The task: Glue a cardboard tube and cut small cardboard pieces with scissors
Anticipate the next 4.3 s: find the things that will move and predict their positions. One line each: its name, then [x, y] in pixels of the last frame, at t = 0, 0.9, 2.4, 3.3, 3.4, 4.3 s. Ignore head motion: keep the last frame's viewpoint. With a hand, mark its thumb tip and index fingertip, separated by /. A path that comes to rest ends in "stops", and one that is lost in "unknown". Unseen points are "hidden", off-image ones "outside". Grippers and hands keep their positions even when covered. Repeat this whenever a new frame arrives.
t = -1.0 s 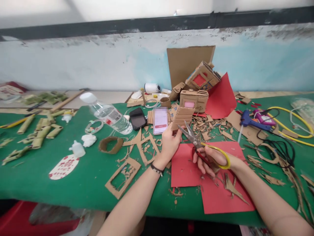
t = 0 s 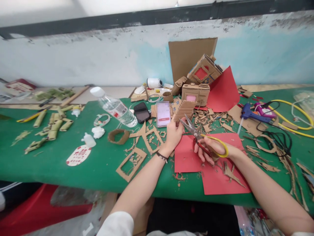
scissors with yellow and red handles: [200, 138] [200, 138] [201, 140] [202, 140] [202, 140] [197, 145]
small ribbed cardboard piece: [184, 111] [185, 112] [188, 112] [191, 112] [191, 112] [184, 117]
left hand: [184, 118]/[184, 118] [184, 118]/[183, 117] [186, 121]/[187, 122] [188, 122]/[187, 124] [188, 123]/[187, 124] [187, 121]/[190, 118]
right hand: [201, 136]/[196, 153] [200, 137]/[195, 153] [203, 136]/[197, 154] [203, 137]/[198, 154] [203, 137]/[197, 155] [198, 145]/[191, 160]

